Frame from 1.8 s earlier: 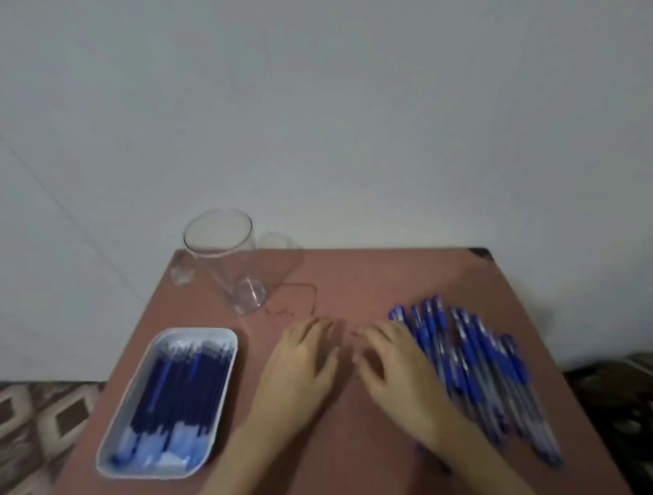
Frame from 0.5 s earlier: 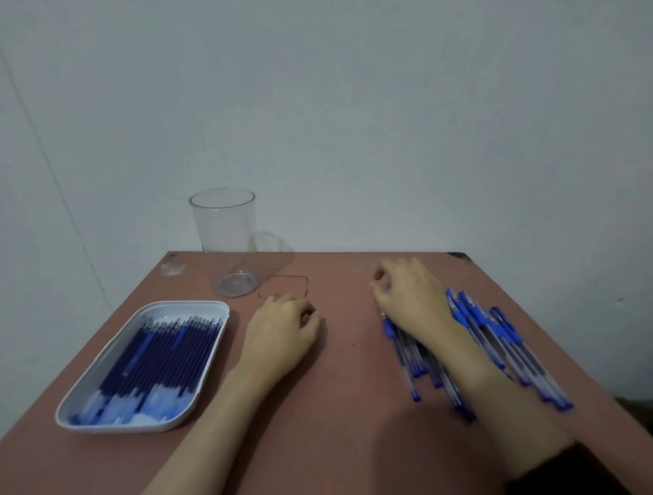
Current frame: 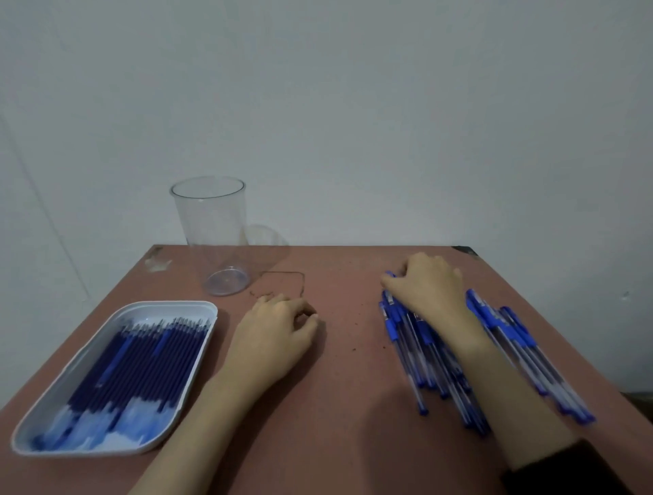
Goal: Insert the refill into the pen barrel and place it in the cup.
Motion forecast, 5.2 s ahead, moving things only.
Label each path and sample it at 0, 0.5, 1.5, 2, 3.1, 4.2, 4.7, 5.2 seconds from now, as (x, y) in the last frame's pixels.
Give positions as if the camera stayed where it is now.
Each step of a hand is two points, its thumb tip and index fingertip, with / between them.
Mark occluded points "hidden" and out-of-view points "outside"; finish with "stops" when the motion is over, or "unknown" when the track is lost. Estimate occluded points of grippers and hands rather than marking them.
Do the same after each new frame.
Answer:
clear pen barrel with blue grip: (396, 278) (362, 275) (367, 274) (329, 296) (336, 291) (356, 266) (332, 281) (353, 281)
clear pen cap with blue clip: hidden (334, 260) (330, 339) stops
silver cone pen tip: hidden hidden (343, 258) (306, 262) (307, 280) (302, 348) stops
blue ink refill: hidden hidden hidden hidden hidden (340, 242) (312, 268) (318, 272)
left hand: (316, 309)/(318, 310) (297, 272)/(305, 258) (324, 328)/(324, 327) (312, 269)/(331, 262) (308, 271)/(307, 267) (319, 304)/(319, 289) (315, 276)/(319, 269) (294, 264)/(296, 262)
right hand: (391, 273)/(407, 292) (336, 264)/(326, 261) (349, 270)/(344, 263) (325, 285)/(307, 303) (319, 294)/(314, 287) (345, 264)/(343, 261) (326, 287)/(319, 277) (343, 287)/(339, 278)

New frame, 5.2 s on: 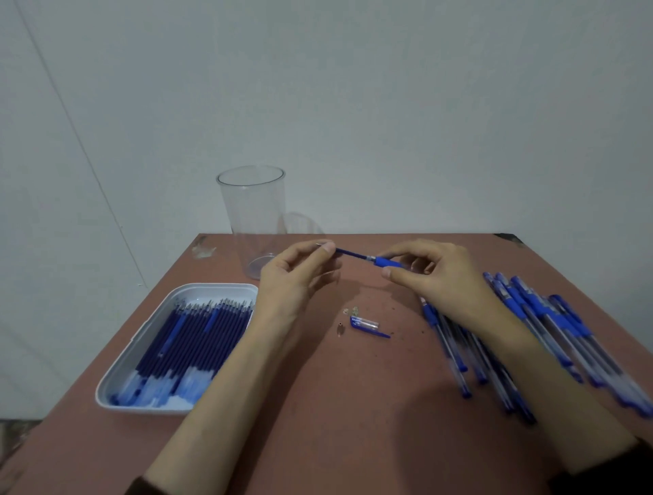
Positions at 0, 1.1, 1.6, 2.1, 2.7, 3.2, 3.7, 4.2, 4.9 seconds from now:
clear pen barrel with blue grip: (392, 264) (422, 259) (388, 265) (350, 292) (351, 293) (370, 275) (370, 276) (374, 275) (384, 271)
blue ink refill: (356, 255) (368, 278) (340, 279) stops
blue ink refill: hidden hidden hidden hidden hidden (285, 243) (295, 247) (300, 250) (361, 241)
left hand: (333, 247)/(335, 245) (335, 273)/(348, 271) (305, 273)/(308, 269) (240, 324)/(220, 326) (220, 321)/(209, 328) (282, 237)/(272, 233) (294, 240)/(281, 235) (296, 243)/(283, 238) (346, 284)/(347, 266)
right hand: (381, 270)/(377, 261) (414, 262)/(404, 253) (383, 271)/(375, 262) (347, 301)/(337, 294) (349, 299)/(338, 292) (365, 278)/(356, 270) (364, 278)/(355, 272) (363, 279)/(358, 271) (369, 260)/(360, 256)

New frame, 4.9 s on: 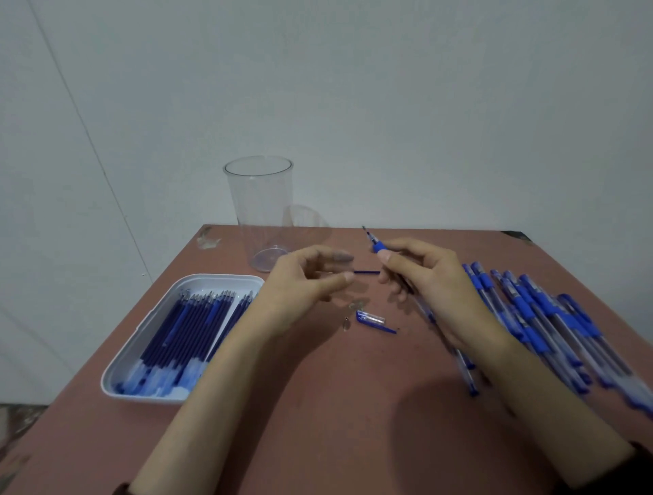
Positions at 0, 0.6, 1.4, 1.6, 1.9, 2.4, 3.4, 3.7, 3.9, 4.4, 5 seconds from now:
clear pen barrel with blue grip: (393, 265) (376, 259) (372, 275) (371, 274) (371, 274) (368, 279) (398, 266) (393, 273) (390, 274) (397, 281) (395, 274)
clear pen cap with blue clip: (373, 322) (373, 322) (373, 322) (373, 322) (373, 322) (373, 322) (344, 279) (345, 278) (347, 278) (369, 279) (317, 156)
silver cone pen tip: (346, 324) (330, 256) (346, 253) (345, 250) (350, 250) (347, 254) (368, 264) (365, 274) hidden hidden hidden
blue ink refill: (370, 235) (361, 248) hidden hidden hidden hidden hidden hidden hidden hidden hidden
left hand: (354, 278)/(356, 260) (336, 259)/(335, 253) (351, 260)/(355, 244) (352, 251)/(348, 231) (353, 249)/(364, 247) (351, 250)/(365, 254) (349, 288)/(347, 273) (351, 287)/(350, 272) (354, 289)/(354, 271) (376, 293)/(378, 278) (370, 296)/(376, 266)
right hand: (378, 254)/(369, 250) (371, 263)/(365, 257) (363, 268)/(350, 275) (361, 265)/(351, 276) (362, 264)/(349, 270) (360, 267)/(348, 280) (392, 269)/(379, 261) (388, 274)/(375, 268) (384, 276)/(370, 269) (354, 278)/(403, 297) (353, 267)/(379, 284)

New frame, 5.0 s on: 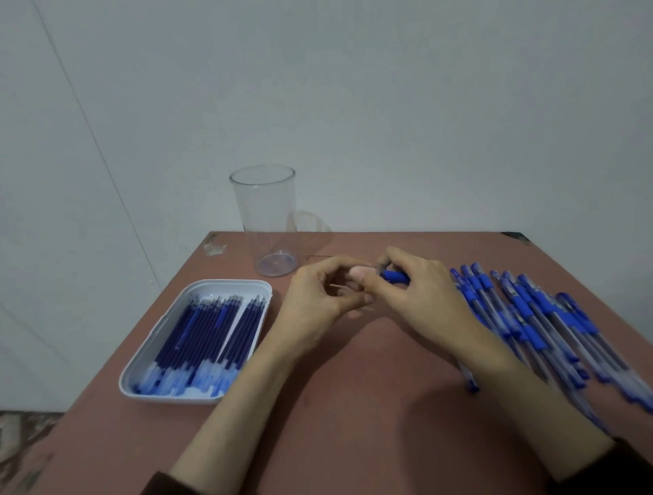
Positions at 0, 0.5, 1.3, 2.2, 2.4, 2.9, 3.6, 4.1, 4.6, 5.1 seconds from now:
clear pen barrel with blue grip: (396, 277) (271, 99) (256, 218) (266, 222) stops
clear pen cap with blue clip: (318, 164) (264, 44) (243, 195) (250, 195) stops
clear pen barrel with blue grip: hidden hidden hidden hidden hidden (436, 311) (384, 278) (400, 276) (407, 269) (377, 280)
clear pen cap with blue clip: hidden hidden hidden hidden hidden hidden (353, 271) (361, 269) (396, 344) (391, 346)
silver cone pen tip: hidden hidden hidden hidden hidden hidden hidden (382, 271) (381, 257) (354, 245)
left hand: (373, 298)/(378, 269) (292, 203)/(216, 165) (289, 209)/(252, 188) (365, 276)/(370, 255) (374, 287)/(384, 270) (367, 286)/(379, 270) (339, 259)/(345, 247) (351, 271)/(357, 260) (391, 347)/(389, 340) (361, 254)/(380, 246)
right hand: (355, 271)/(381, 286) (258, 73)/(253, 71) (218, 170)/(245, 200) (415, 269)/(423, 272) (431, 290)/(459, 290) (428, 291)/(446, 292) (357, 269)/(350, 269) (371, 276)/(371, 268) (389, 264)/(382, 258) (366, 266)/(353, 281)

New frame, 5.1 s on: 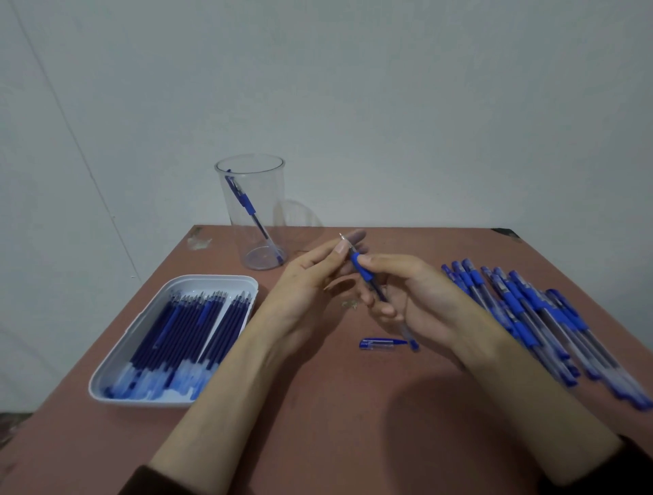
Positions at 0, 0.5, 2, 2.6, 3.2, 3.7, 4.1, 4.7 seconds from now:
clear pen barrel with blue grip: (367, 276) (352, 261) (393, 254) (373, 270) (378, 268) (413, 251) (411, 250) (385, 265)
silver cone pen tip: (344, 239) (332, 243) (369, 322) stops
blue ink refill: hidden hidden (376, 243) (341, 255) (312, 244) (347, 242) (365, 260) (342, 271)
left hand: (351, 248)/(371, 240) (342, 243)/(341, 234) (371, 325)/(384, 301) (320, 240)/(320, 242) (295, 236)/(287, 231) (332, 246)/(331, 235) (339, 261)/(347, 256) (333, 255)/(335, 252)
right hand: (356, 261)/(342, 276) (346, 262)/(333, 261) (379, 252)/(376, 252) (357, 271)/(355, 272) (367, 271)/(363, 272) (403, 246)/(397, 245) (402, 246)/(396, 244) (374, 263)/(368, 266)

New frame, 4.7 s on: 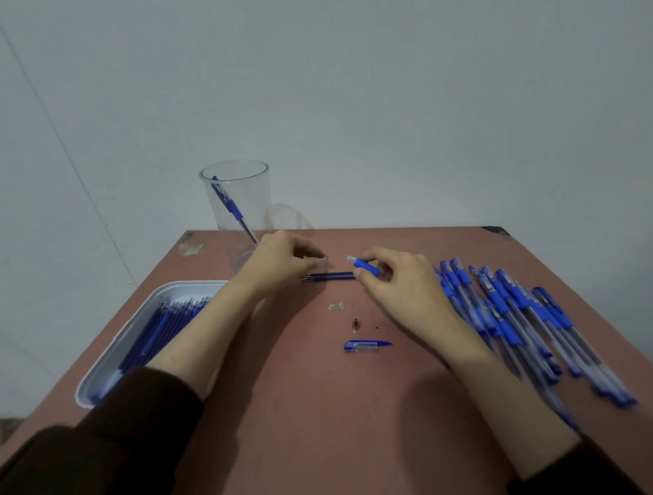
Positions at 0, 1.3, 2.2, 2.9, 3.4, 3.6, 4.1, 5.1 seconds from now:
clear pen barrel with blue grip: (369, 267) (347, 282) (348, 282) (352, 252) (359, 258) (359, 259) (354, 244) (346, 256)
silver cone pen tip: (355, 325) (355, 325) (355, 325) (355, 325) (355, 325) (355, 325) (355, 325) (310, 246)
blue ink refill: hidden hidden (197, 341) (278, 244) (287, 241) (287, 243) (329, 221) (329, 250)
left hand: (320, 258)/(322, 255) (217, 324)/(203, 327) (217, 315)/(198, 328) (253, 237)/(260, 236) (268, 233)/(260, 230) (270, 234)/(262, 231) (333, 257)/(332, 247) (314, 250)/(316, 241)
right hand: (358, 266)/(353, 269) (348, 287)/(335, 283) (349, 287)/(344, 290) (356, 243)/(344, 255) (350, 250)/(343, 256) (348, 250)/(341, 254) (352, 239)/(340, 240) (343, 254)/(333, 254)

